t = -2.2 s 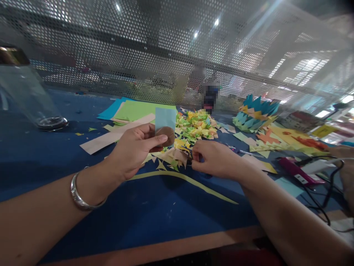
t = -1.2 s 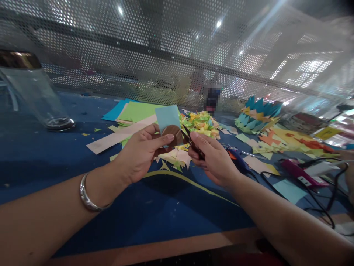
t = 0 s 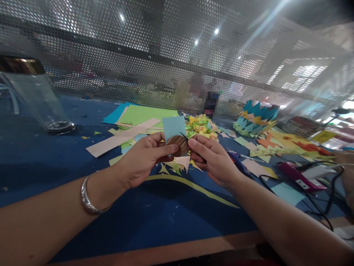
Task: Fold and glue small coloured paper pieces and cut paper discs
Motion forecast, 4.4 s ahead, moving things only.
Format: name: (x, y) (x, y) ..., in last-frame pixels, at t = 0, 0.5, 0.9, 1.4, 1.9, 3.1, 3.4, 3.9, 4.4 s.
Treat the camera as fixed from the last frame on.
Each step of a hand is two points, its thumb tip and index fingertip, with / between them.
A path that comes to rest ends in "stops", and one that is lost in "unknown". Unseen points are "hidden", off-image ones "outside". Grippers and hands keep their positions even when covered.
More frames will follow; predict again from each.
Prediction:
larger brown cardboard disc: (178, 146) (178, 147) (176, 147) (173, 146) (173, 147) (171, 148) (171, 148) (168, 145) (176, 147)
light blue paper for a disc: (174, 129) (175, 130) (180, 130) (181, 132) (183, 133) (183, 138) (183, 138) (178, 135) (179, 137)
left hand: (182, 145)/(181, 140) (183, 147)/(182, 141) (182, 147)/(179, 145) (180, 146)/(179, 143) (178, 146)/(177, 145) (178, 150)/(179, 148) (178, 149)/(176, 146) (176, 145)/(173, 142) (182, 149)/(181, 146)
right hand: (188, 139)/(194, 151) (189, 140)/(197, 152) (188, 141)/(195, 153) (187, 143)/(194, 155) (186, 143)/(196, 155) (185, 146)/(193, 157) (185, 145)/(194, 156) (178, 153)/(187, 155) (183, 148)/(187, 150)

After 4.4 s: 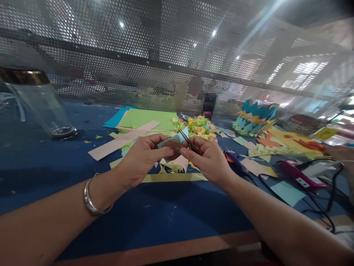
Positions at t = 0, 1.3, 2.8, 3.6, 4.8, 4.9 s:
small scissors with dark red handles: (189, 143) (185, 150) (184, 151) (191, 146) (185, 149) (185, 149)
larger brown cardboard disc: (172, 149) (173, 152) (173, 154) (177, 154) stops
light blue paper for a disc: (175, 139) (173, 144) (171, 145) (177, 146) stops
left hand: (178, 151)/(177, 148) (181, 153)/(182, 152) (180, 157)/(179, 157) (184, 155)/(181, 156) stops
right hand: (179, 150)/(184, 151) (184, 143)/(189, 161) (184, 146)/(193, 164) (180, 152)/(190, 157) (184, 145)/(192, 160) (183, 145)/(192, 161)

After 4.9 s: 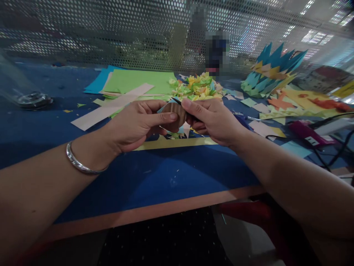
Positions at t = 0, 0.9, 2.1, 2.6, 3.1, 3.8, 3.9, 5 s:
small scissors with dark red handles: (183, 106) (185, 108) (184, 105) (191, 101) (188, 102) (185, 107) stops
light blue paper for a disc: (174, 102) (172, 105) (167, 108) (171, 106) (170, 100) (172, 104) stops
left hand: (183, 116)/(178, 118) (179, 116)/(180, 116) (182, 120)/(181, 123) (183, 115)/(177, 111) (180, 106)/(177, 109) (183, 115)/(180, 120) (183, 115)/(180, 120) (179, 115)/(177, 118)
right hand: (180, 99)/(191, 122) (182, 103)/(197, 124) (184, 98)/(194, 121) (175, 111)/(189, 118) (182, 105)/(192, 120) (179, 110)/(188, 127) (178, 109)/(188, 127) (182, 105)/(192, 128)

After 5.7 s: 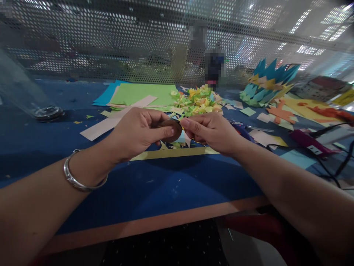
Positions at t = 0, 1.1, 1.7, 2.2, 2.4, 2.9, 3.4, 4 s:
small scissors with dark red handles: (183, 124) (190, 118) (197, 126) (198, 126) (198, 128) (199, 130) (195, 127) (190, 133)
larger brown cardboard disc: (170, 131) (178, 148) (172, 158) stops
light blue paper for a disc: hidden (169, 141) (147, 158) stops
pointed light blue paper offcut: (181, 137) (181, 137) (178, 137) (170, 132) (170, 129) (174, 127) (177, 119) (149, 95)
left hand: (181, 131)/(178, 135) (186, 151)/(178, 151) (166, 133)/(165, 129) (168, 126)/(166, 126) (166, 121)/(166, 121) (172, 123)/(175, 121) (174, 120)/(172, 116) (151, 97)/(143, 95)
right hand: (182, 124)/(193, 141) (186, 113)/(200, 131) (181, 129)/(201, 136) (185, 127)/(201, 135) (187, 130)/(199, 135) (183, 129)/(188, 131) (181, 123)/(190, 132) (181, 128)/(183, 132)

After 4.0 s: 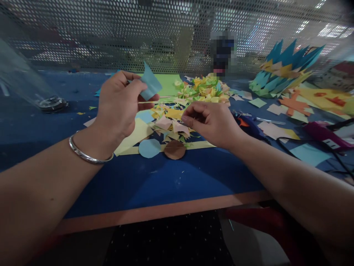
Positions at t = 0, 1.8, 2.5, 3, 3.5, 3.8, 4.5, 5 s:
small scissors with dark red handles: (194, 121) hidden (191, 124) (191, 124) (191, 124) (191, 124) (196, 116) (194, 107)
pointed light blue paper offcut: (150, 82) (151, 96) (162, 110) (160, 104) (164, 95) (161, 96) (166, 100) (168, 93)
left hand: (153, 83)/(143, 82) (153, 101)/(148, 100) (166, 103)/(171, 108) (174, 110)/(174, 112) (174, 108)/(171, 104) (171, 107)/(168, 106) (174, 109)/(171, 108) (176, 102)/(174, 102)
right hand: (184, 118)/(186, 123) (152, 131)/(146, 123) (171, 106)/(172, 103) (169, 108)/(167, 105) (165, 104)/(177, 101) (168, 102)/(179, 105) (193, 115)/(197, 118) (182, 101)/(186, 104)

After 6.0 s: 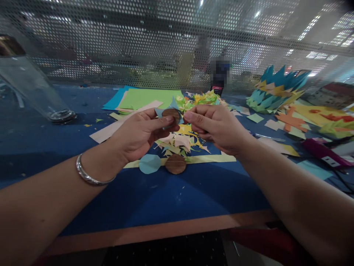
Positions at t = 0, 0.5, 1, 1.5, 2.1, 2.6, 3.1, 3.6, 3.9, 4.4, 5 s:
pointed light blue paper offcut: (169, 108) (169, 109) (169, 111) (169, 111) (169, 113) (168, 115) (168, 118) (171, 117) (171, 116) (171, 110) (160, 102)
smaller brown cardboard disc: (170, 117) (171, 118) (171, 120) (170, 121) (171, 122) (172, 125) (174, 127) (177, 126) (176, 126) (176, 119) (164, 112)
left hand: (175, 118)/(172, 119) (176, 118)/(173, 119) (175, 119)/(171, 121) (174, 120)/(173, 121) (176, 122)/(175, 122) (177, 125)/(177, 124) (179, 129)/(181, 129) (184, 129)/(181, 121) (184, 129)/(179, 123) (180, 119)/(174, 120) (170, 112)/(163, 112)
right hand: (182, 112)/(191, 126) (182, 115)/(190, 127) (182, 117)/(191, 128) (182, 119)/(191, 128) (181, 119)/(191, 130) (180, 123)/(190, 131) (181, 117)/(190, 126) (176, 120)/(186, 125) (178, 116)/(187, 122) (177, 118)/(186, 123) (180, 111)/(188, 131)

